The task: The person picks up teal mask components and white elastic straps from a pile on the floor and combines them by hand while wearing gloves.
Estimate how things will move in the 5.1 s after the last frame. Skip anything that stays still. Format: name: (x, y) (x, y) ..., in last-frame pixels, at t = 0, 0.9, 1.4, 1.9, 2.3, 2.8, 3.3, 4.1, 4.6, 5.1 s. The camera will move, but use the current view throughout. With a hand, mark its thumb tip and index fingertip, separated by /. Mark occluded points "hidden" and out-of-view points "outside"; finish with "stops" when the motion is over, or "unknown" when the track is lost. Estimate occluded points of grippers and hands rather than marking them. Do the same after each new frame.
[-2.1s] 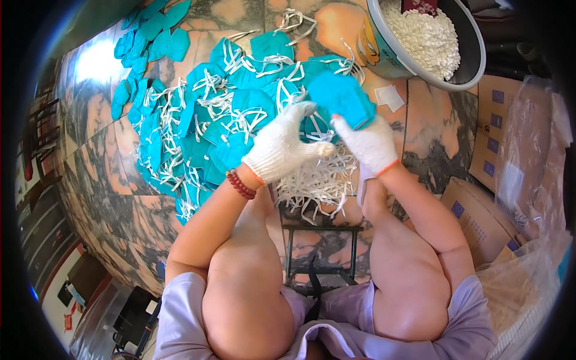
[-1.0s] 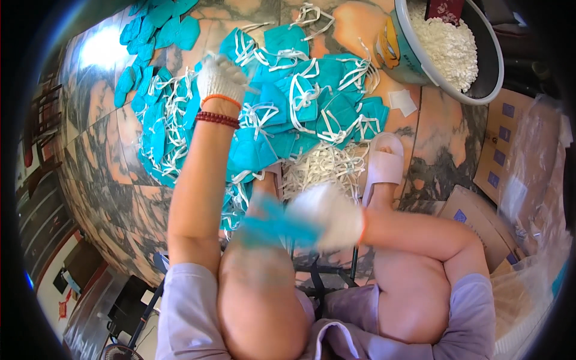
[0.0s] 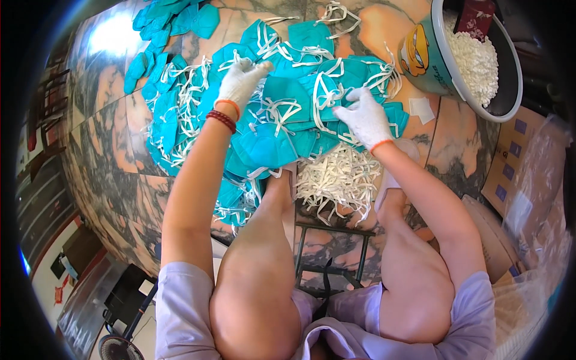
teal folded masks: (340, 94) (364, 137) (345, 89) (357, 99) (370, 91) (349, 147) (371, 121) (324, 245) (390, 118) (377, 173)
white elastic straps: hidden hidden (332, 127) (351, 135) (356, 146) (320, 111) (329, 155) hidden hidden hidden
left hand: (274, 65)/(255, 62) (344, 141)/(346, 132) (326, 90)/(324, 86) (351, 129)/(352, 106) (351, 120)/(357, 133) (313, 87)/(311, 89) (322, 115)/(322, 120) (243, 42)/(236, 51) (350, 124)/(352, 145) (221, 63)/(224, 72)
right hand: (339, 112)/(353, 103) (376, 110)/(369, 99) (363, 130)/(354, 100) (365, 104)/(361, 96) (382, 94)/(376, 94) (333, 172)/(331, 170) (365, 142)/(364, 146) (345, 239)/(346, 237) (388, 137)/(384, 125) (371, 193)/(369, 182)

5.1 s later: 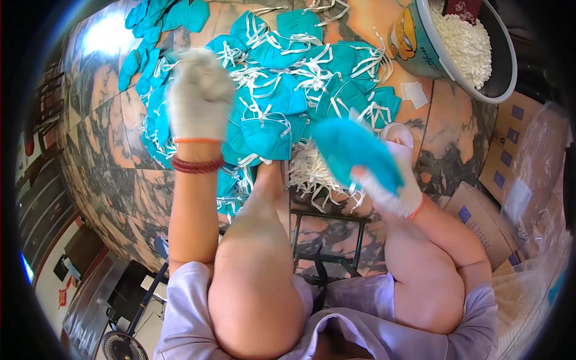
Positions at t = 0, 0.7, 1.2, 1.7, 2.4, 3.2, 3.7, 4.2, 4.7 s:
teal folded masks: (356, 155) (317, 85) (356, 86) (387, 91) (180, 13) stops
teal folded masks: hidden hidden hidden hidden (347, 103) (347, 97) (360, 97) (363, 75) (322, 197)
white elastic straps: hidden (327, 124) (308, 143) hidden hidden hidden hidden hidden hidden
white elastic straps: hidden hidden hidden hidden hidden hidden hidden (345, 117) (310, 122)
left hand: (195, 59)/(198, 68) (300, 99)/(305, 98) (320, 106)/(323, 115) (313, 130)/(321, 113) (248, 73)/(254, 55) (331, 81)/(332, 68) (346, 106)/(343, 103) (345, 113)/(348, 121) (284, 73)/(282, 80)
right hand: (354, 177)/(353, 166) (352, 124)/(361, 114) (353, 102)/(352, 103) (370, 112)/(365, 102) (362, 101)/(369, 88) (368, 150)/(362, 141) (376, 82)/(382, 58) (367, 79)/(364, 72) (310, 209)/(315, 201)

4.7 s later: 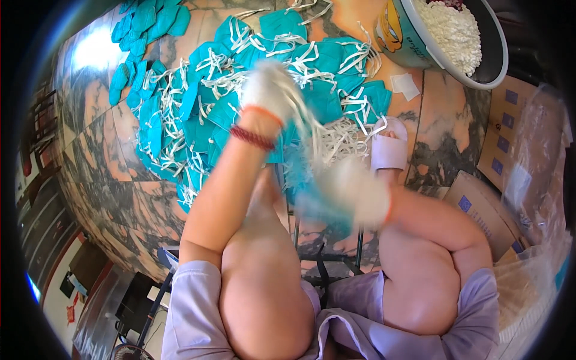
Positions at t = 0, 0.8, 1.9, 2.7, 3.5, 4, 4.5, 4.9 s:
teal folded masks: (320, 198) (303, 73) (276, 258) (191, 18) (168, 12) stops
teal folded masks: hidden hidden hidden (319, 102) (318, 96) (327, 126) (316, 119) (320, 122)
teal mask with white straps: (371, 101) (371, 101) (371, 101) (370, 99) (373, 101) (356, 95) (343, 106) (340, 107)
left hand: (275, 74)/(273, 81) (300, 92)/(302, 84) (213, 67)/(210, 69) (250, 55)/(249, 49) (299, 108)/(307, 94) (310, 125)/(311, 115) (306, 112)/(299, 101) (310, 117)/(303, 108)
right hand: (308, 210)/(313, 202) (342, 112)/(356, 105) (304, 236)/(307, 219) (374, 111)/(377, 106) (396, 107)/(393, 98) (375, 97)/(380, 89) (363, 103)/(366, 93) (338, 117)/(347, 87)

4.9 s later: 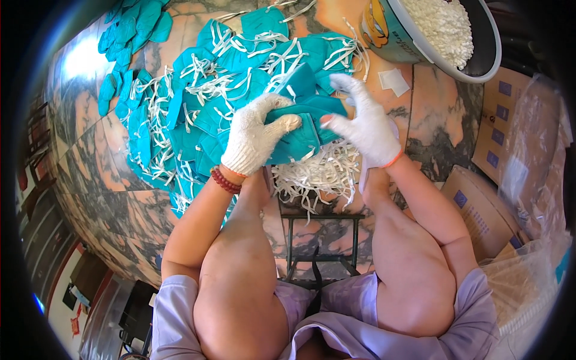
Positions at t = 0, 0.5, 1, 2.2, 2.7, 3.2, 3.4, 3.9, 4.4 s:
teal folded masks: (304, 124) (272, 134) (302, 126) (321, 89) (327, 84) (303, 135) (318, 119) (356, 83) (360, 76)
teal mask with white straps: (324, 108) (328, 108) (314, 118) hidden hidden hidden hidden hidden hidden
white elastic straps: hidden hidden hidden (310, 116) (307, 171) (272, 78) hidden hidden hidden
white elastic straps: hidden hidden hidden hidden hidden hidden (297, 175) (328, 137) (332, 121)
left hand: (294, 120)/(286, 111) (280, 116)/(268, 101) (305, 99)/(288, 81) (330, 122)/(319, 131) (297, 89)/(309, 99) (220, 63)/(225, 60) (208, 78)/(201, 80) (312, 136)/(310, 148) (327, 132)/(332, 138)
right hand: (322, 118)/(331, 86) (351, 107)/(350, 94) (331, 110)/(317, 97) (326, 96)/(327, 97) (323, 102)/(322, 97) (302, 172)/(301, 160) (321, 151)/(313, 137) (357, 101)/(351, 92) (355, 94)/(358, 74)

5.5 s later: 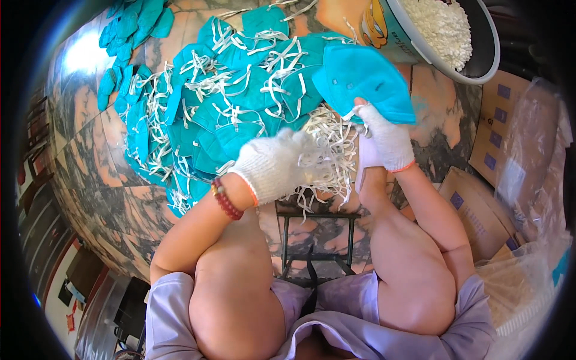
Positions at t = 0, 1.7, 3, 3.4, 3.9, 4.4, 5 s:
teal folded masks: (364, 83) (258, 264) (351, 83) (386, 83) (326, 101) (139, 17) (139, 17)
teal folded masks: hidden hidden hidden hidden hidden (300, 87) (318, 131)
white elastic straps: (328, 144) (257, 159) hidden hidden hidden hidden hidden
left hand: (315, 168)/(306, 144) (212, 55)/(218, 56) (332, 117)/(330, 129) (284, 124)/(289, 117) (291, 119)/(297, 120) (286, 60)/(276, 51) (315, 133)/(319, 122)
right hand: (360, 104)/(354, 98) (290, 234)/(292, 229) (350, 94)/(345, 93) (379, 98)/(373, 98) (329, 126)/(327, 110) (329, 56)/(332, 46) (330, 67)/(327, 66)

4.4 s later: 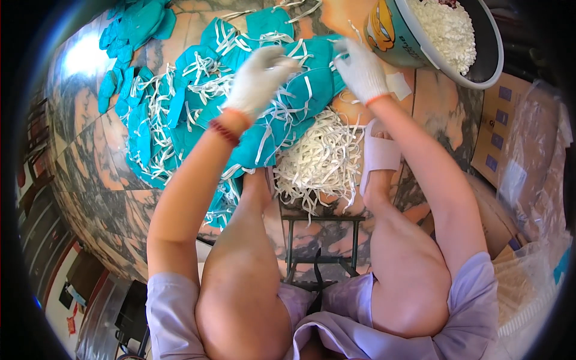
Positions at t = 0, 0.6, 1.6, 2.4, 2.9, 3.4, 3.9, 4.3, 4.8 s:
teal folded masks: (308, 90) (328, 136) (321, 88) (277, 226) (349, 89) (346, 83) (297, 238) (385, 79) (183, 15)
white elastic straps: hidden hidden hidden hidden hidden (328, 132) (278, 95) hidden hidden
left hand: (295, 63)/(284, 53) (323, 137)/(328, 126) (328, 128)/(332, 128) (260, 53)/(258, 55) (344, 124)/(330, 100) (323, 93)/(330, 97) (254, 78)/(247, 80) (325, 149)/(319, 113) (204, 44)/(219, 38)
right hand: (335, 59)/(338, 49) (338, 71)/(336, 69) (333, 76)/(326, 78) (306, 186)/(307, 178) (343, 117)/(354, 95) (343, 86)/(339, 84) (300, 210)/(311, 199) (370, 94)/(363, 92) (329, 90)/(329, 56)

